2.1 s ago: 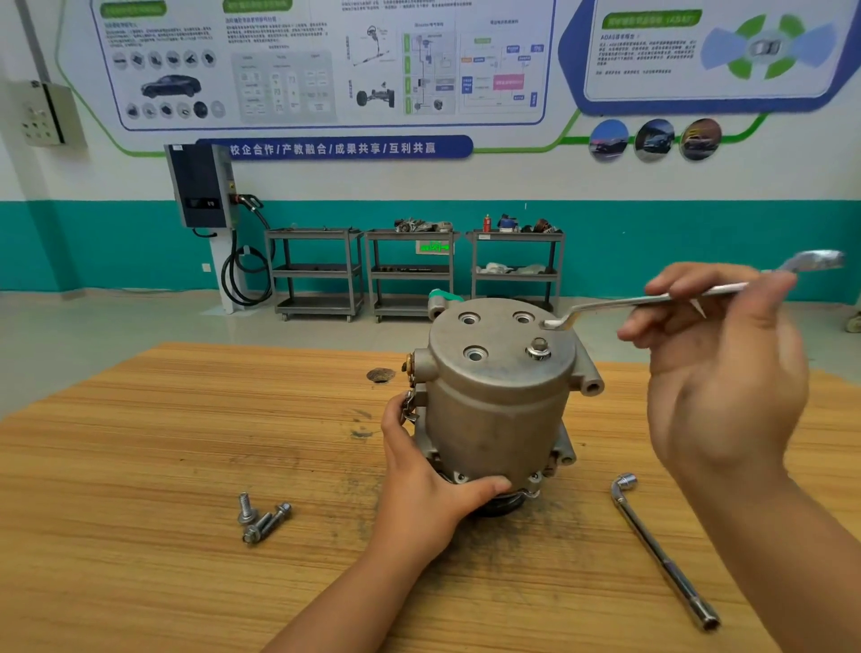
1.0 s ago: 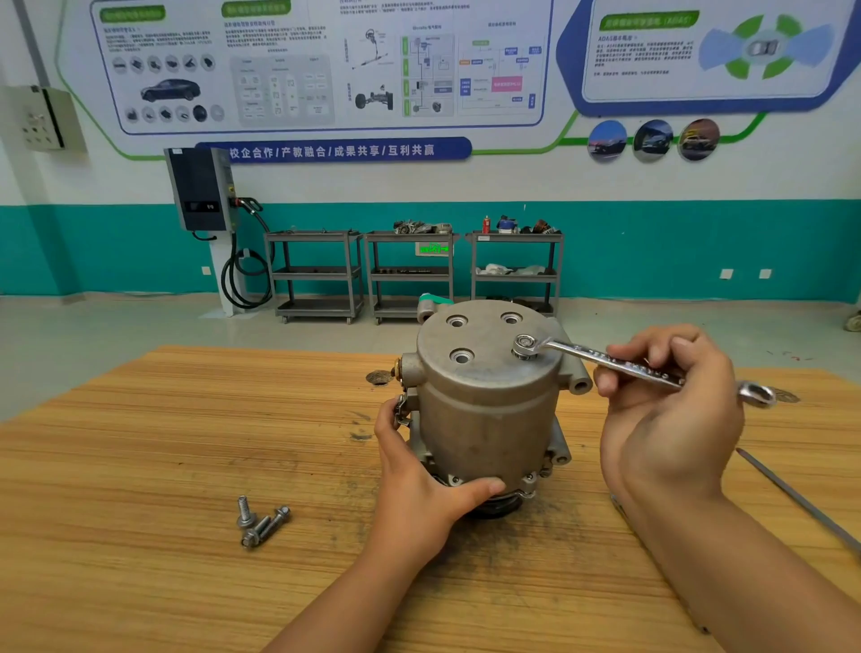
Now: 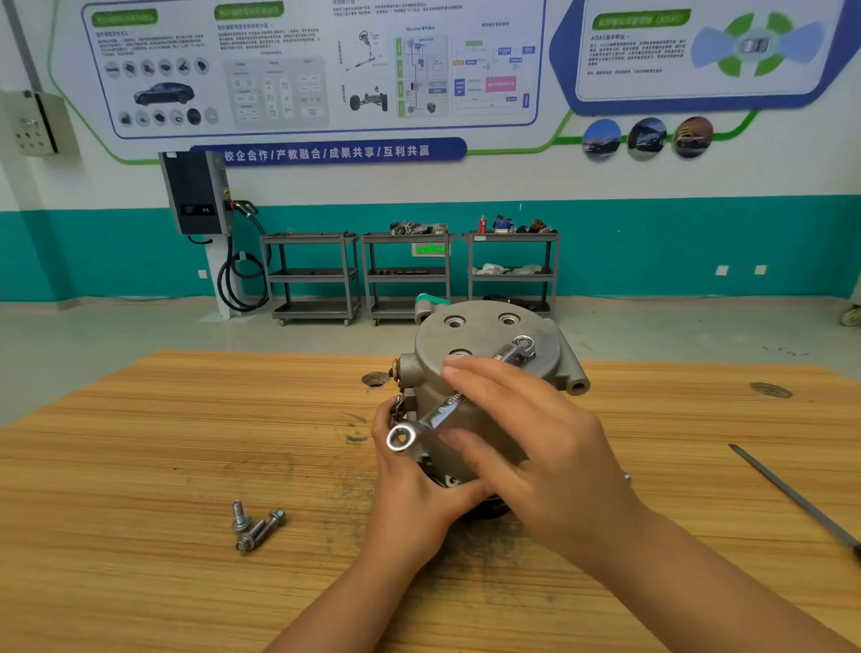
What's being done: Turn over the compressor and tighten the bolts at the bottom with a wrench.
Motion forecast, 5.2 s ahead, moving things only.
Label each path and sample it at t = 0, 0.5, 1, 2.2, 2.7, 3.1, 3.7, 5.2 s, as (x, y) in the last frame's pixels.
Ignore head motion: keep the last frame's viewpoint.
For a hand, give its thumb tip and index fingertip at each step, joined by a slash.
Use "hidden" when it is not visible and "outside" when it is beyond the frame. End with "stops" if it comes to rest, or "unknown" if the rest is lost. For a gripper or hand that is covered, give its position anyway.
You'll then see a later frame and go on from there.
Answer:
silver double-ended ring wrench: (465, 392) (650, 312) (619, 321) (457, 384) (527, 383) (643, 305) (615, 318) (534, 382)
right hand: (447, 421)/(445, 365) (656, 279)/(620, 298) (632, 299)/(620, 309) (472, 404)/(457, 350) (508, 368)/(505, 340) (633, 295)/(631, 287) (607, 310)/(609, 305) (515, 356)/(509, 329)

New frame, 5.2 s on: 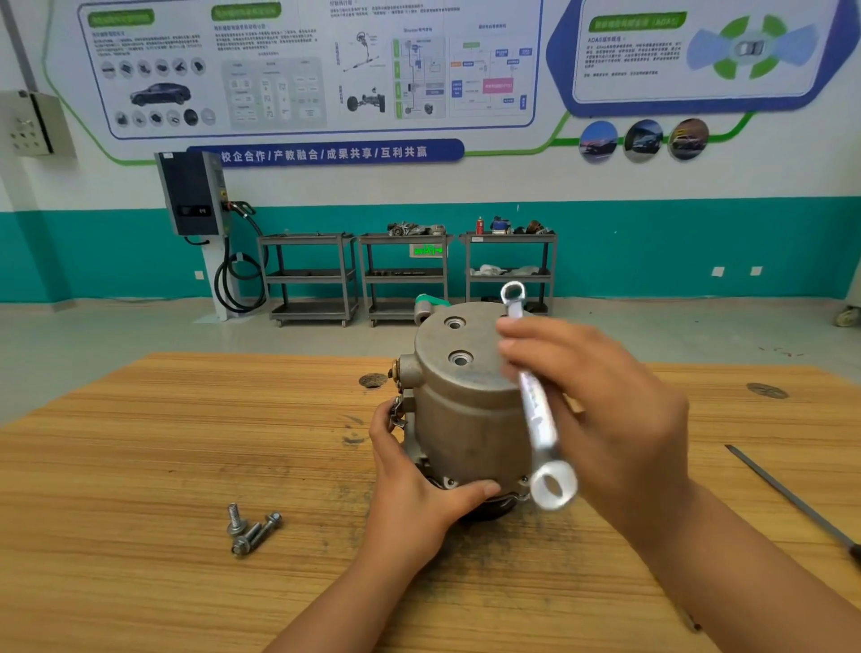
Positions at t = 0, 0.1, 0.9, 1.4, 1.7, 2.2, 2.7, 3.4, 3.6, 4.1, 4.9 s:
silver double-ended ring wrench: (530, 384) (624, 325) (615, 316) (630, 359) (595, 411) (493, 407) (627, 305) (635, 379) (592, 414) (504, 402) (608, 323)
right hand: (511, 358)/(505, 331) (560, 318)/(544, 304) (602, 312)/(598, 307) (617, 346)/(615, 351) (569, 379)/(554, 390) (495, 390)/(490, 365) (618, 295)/(592, 296) (618, 357)/(605, 366) (562, 385)/(546, 396) (495, 381)/(493, 361) (612, 311)/(602, 305)

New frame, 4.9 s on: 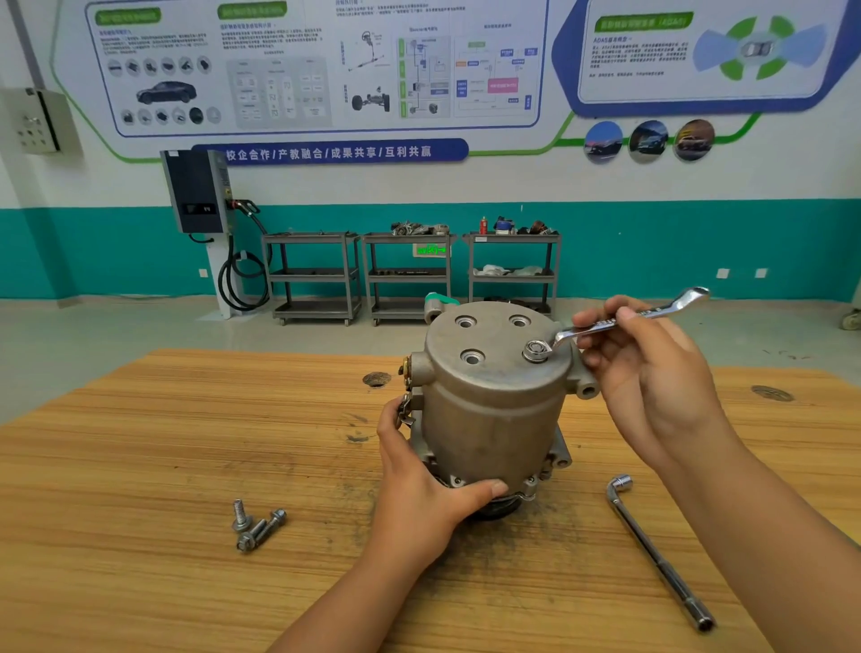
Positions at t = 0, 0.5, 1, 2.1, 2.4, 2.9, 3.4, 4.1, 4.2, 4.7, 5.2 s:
silver double-ended ring wrench: (615, 323) (608, 410) (534, 391) (634, 396) (545, 416) (597, 360) (615, 318) (599, 411) (569, 417) (540, 389) (630, 314)
right hand: (619, 311)/(609, 305) (574, 383)/(558, 392) (511, 370)/(498, 349) (615, 355)/(602, 379) (511, 383)/(513, 388) (562, 341)/(534, 325) (628, 302)/(616, 304) (575, 379)/(561, 397) (539, 385)/(534, 396) (504, 373)/(509, 349) (633, 295)/(615, 304)

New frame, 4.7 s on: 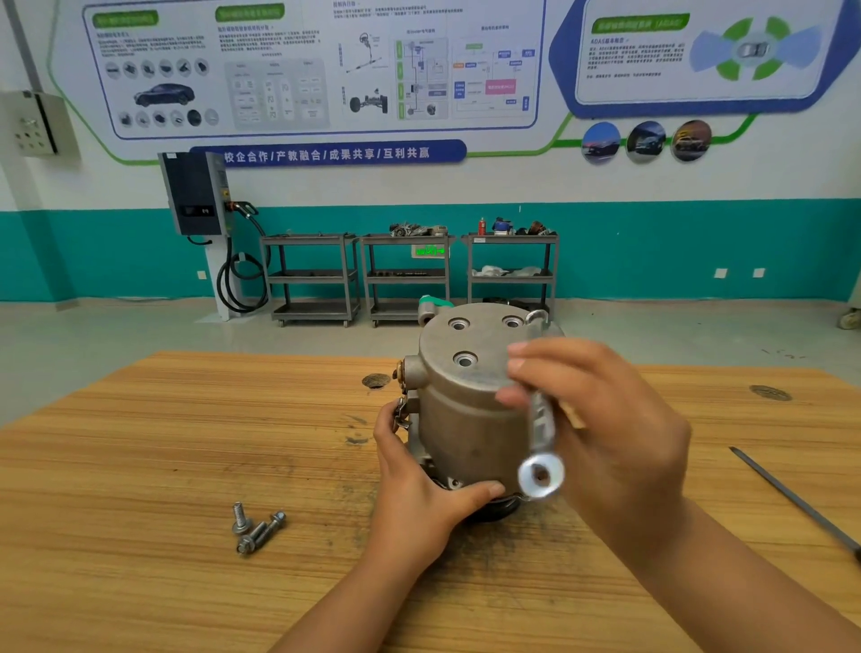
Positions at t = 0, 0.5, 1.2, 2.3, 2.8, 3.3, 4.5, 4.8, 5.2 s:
silver double-ended ring wrench: (540, 390) (628, 315) (626, 403) (625, 319) (627, 342) (581, 419) (613, 324) (633, 369) (570, 420)
right hand: (504, 375)/(509, 351) (632, 296)/(614, 305) (602, 361)/(581, 381) (626, 302)/(623, 300) (627, 332)/(623, 330) (547, 379)/(538, 397) (613, 311)/(604, 311) (627, 349)/(620, 354) (546, 384)/(539, 396)

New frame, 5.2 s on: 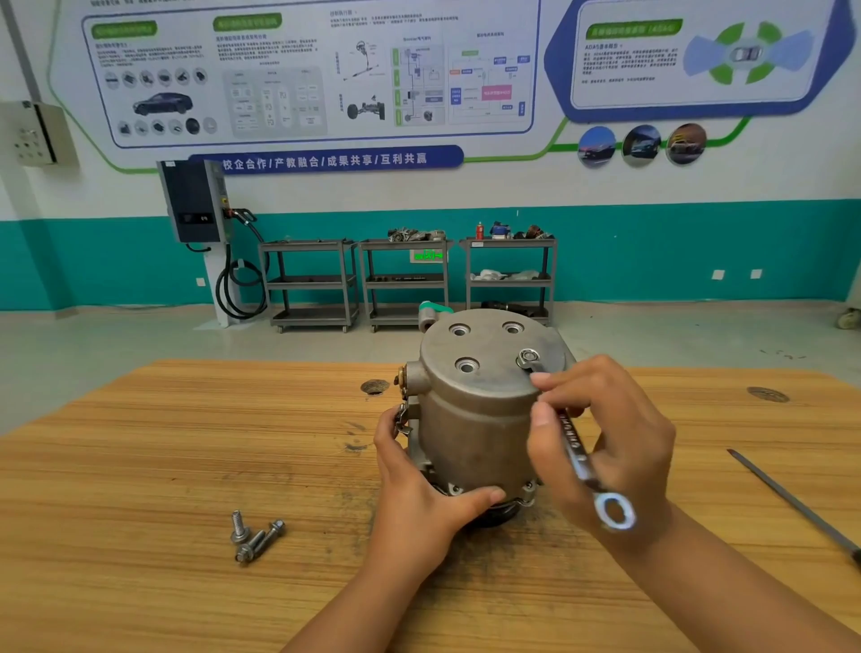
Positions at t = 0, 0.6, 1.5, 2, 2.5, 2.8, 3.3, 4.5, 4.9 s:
silver double-ended ring wrench: (565, 425) (585, 371) (609, 323) (615, 331) (609, 325) (617, 341) (613, 411) (614, 327) (615, 331)
right hand: (541, 390)/(535, 402) (568, 355)/(536, 356) (632, 298)/(610, 317) (631, 305)/(615, 321) (629, 295)/(608, 313) (629, 317)/(614, 335) (596, 364)/(570, 386) (621, 307)/(594, 315) (627, 313)/(617, 316)

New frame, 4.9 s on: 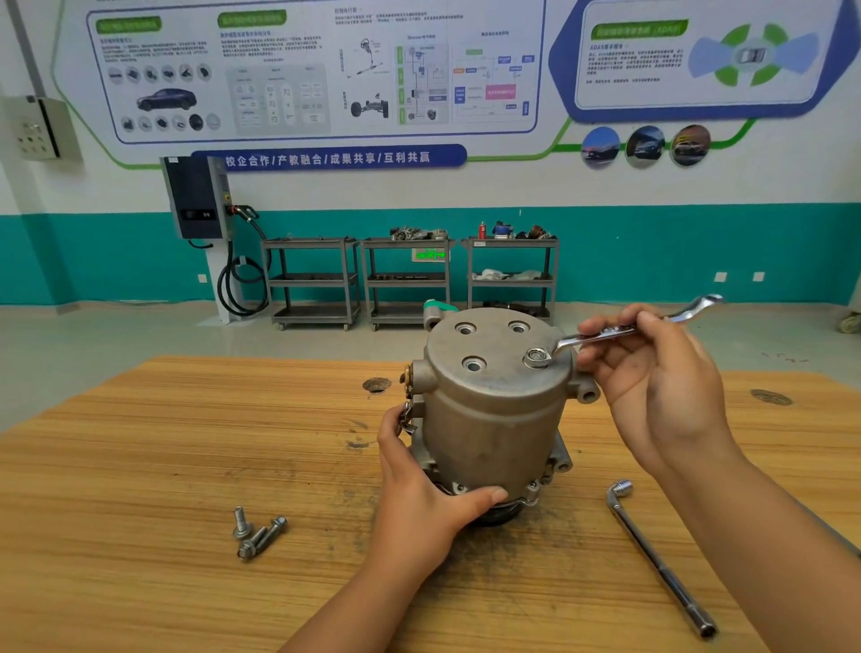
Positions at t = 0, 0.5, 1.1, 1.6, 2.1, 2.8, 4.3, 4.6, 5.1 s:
silver double-ended ring wrench: (622, 331) (641, 387) (531, 424) (657, 319) (628, 335) (601, 333) (641, 352) (642, 339) (654, 416)
silver hex bolt with washer: (537, 359) (537, 360) (530, 360) (533, 360) (541, 359) (533, 360) (542, 363) (554, 359) (539, 358)
left hand: (506, 487)/(404, 405) (507, 488)/(403, 407) (510, 493)/(407, 400) (506, 491)/(401, 402) (510, 490)/(411, 407) (503, 493)/(405, 404) (515, 491)/(414, 399) (523, 492)/(423, 402) (513, 492)/(413, 400)
right hand: (634, 313)/(624, 317) (635, 358)/(622, 372) (497, 396)/(498, 384) (631, 299)/(624, 299) (625, 322)/(619, 321) (592, 319)/(571, 336) (622, 336)/(643, 335) (636, 322)/(649, 320) (646, 380)/(626, 374)

